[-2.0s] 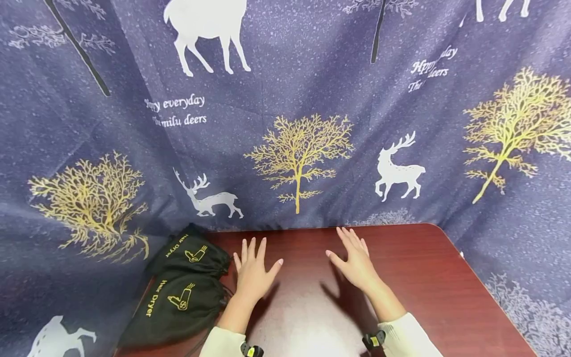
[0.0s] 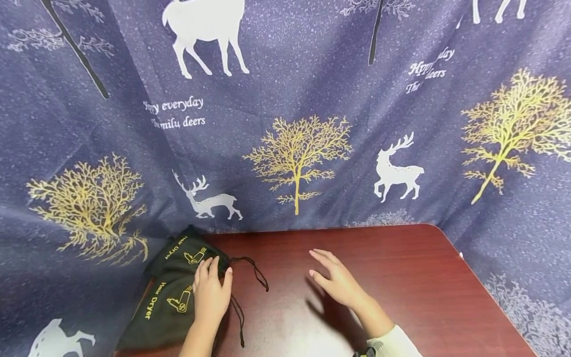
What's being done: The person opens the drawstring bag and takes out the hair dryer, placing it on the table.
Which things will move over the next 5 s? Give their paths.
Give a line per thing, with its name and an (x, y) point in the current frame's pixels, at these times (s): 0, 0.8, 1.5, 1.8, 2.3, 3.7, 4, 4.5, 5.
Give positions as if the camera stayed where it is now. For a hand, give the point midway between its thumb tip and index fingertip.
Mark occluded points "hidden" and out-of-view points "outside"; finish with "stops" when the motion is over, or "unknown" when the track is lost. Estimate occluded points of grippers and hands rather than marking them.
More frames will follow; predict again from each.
black drawstring hair dryer bag: (175, 308) (175, 308) (175, 308) (175, 308) (177, 308) (183, 312) (186, 312) (190, 313) (198, 314)
left hand: (222, 265) (198, 274) (182, 286) (175, 288) (168, 288) (168, 294) (169, 295) (172, 298) (178, 297)
right hand: (309, 263) (304, 270) (299, 275) (296, 276) (291, 280) (282, 289) (279, 292) (276, 296) (270, 300)

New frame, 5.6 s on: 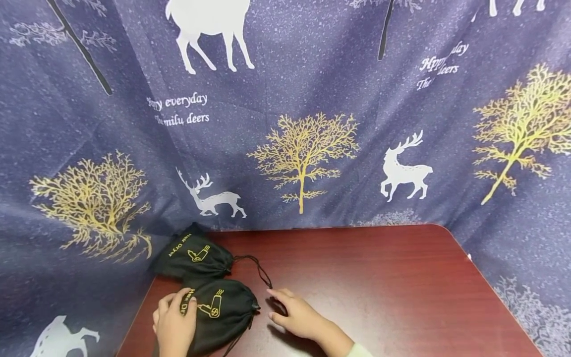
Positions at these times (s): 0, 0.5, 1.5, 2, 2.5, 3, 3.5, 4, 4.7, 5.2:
black drawstring hair dryer bag: (210, 313) (220, 314) (223, 313) (223, 314) (224, 316) (227, 316) (230, 315) (234, 313) (245, 309) (255, 302)
left hand: (188, 296) (195, 294) (188, 296) (189, 301) (189, 303) (193, 301) (196, 298) (198, 293) (212, 287) (225, 281)
right hand: (266, 303) (261, 303) (259, 305) (260, 305) (260, 306) (263, 309) (267, 309) (271, 310) (282, 309) (292, 306)

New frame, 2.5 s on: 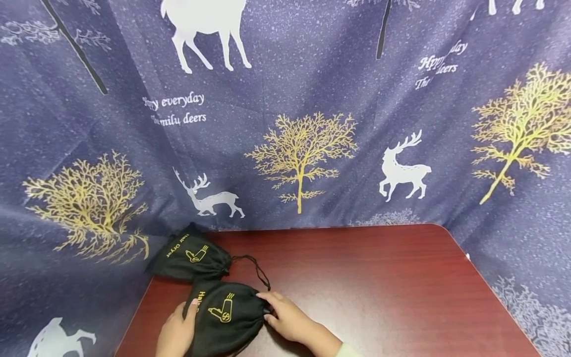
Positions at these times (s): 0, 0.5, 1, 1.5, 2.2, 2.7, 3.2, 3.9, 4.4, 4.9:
black drawstring hair dryer bag: (222, 316) (225, 317) (228, 316) (232, 314) (243, 309) (253, 303) (261, 300) (274, 295) (284, 294) (292, 295)
left hand: (187, 304) (191, 302) (194, 299) (196, 294) (210, 287) (223, 282) (230, 277) (246, 270) (256, 270) (266, 272)
right hand: (259, 307) (261, 309) (265, 310) (269, 310) (280, 309) (291, 306) (298, 305) (311, 302) (320, 305) (329, 308)

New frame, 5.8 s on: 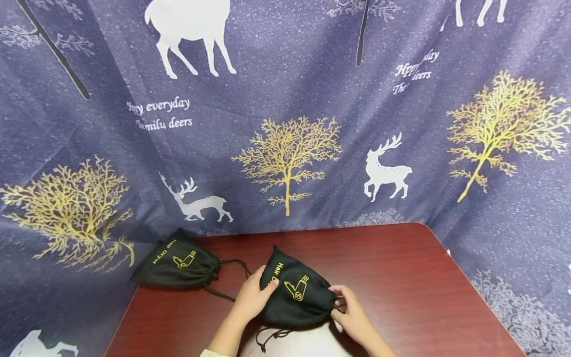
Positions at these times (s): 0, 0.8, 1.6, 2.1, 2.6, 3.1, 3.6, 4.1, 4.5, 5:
black drawstring hair dryer bag: (294, 294) (300, 291) (300, 291) (301, 289) (304, 287) (304, 283) (304, 283) (303, 283) stops
left hand: (271, 273) (276, 274) (262, 291) (263, 289) (266, 280) (267, 276) (261, 290) (267, 299) (272, 298) (277, 291)

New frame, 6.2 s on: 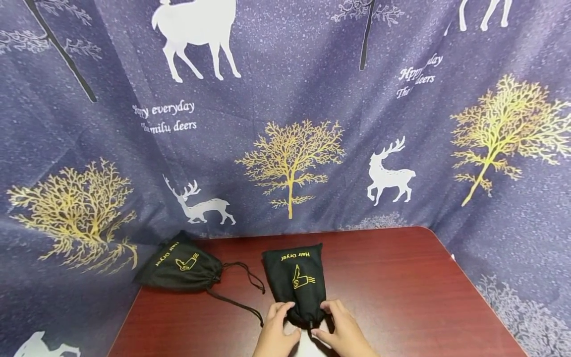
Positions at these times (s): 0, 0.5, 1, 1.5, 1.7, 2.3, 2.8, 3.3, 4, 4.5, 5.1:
black drawstring hair dryer bag: (298, 281) (298, 279) (300, 273) (300, 264) (300, 262) (300, 258) (300, 254) stops
left hand: (297, 319) (302, 322) (301, 314) (301, 306) (301, 303) (302, 296) (302, 292) (302, 291) (300, 286) stops
right hand: (315, 322) (312, 323) (311, 313) (310, 305) (310, 302) (310, 294) (310, 290) stops

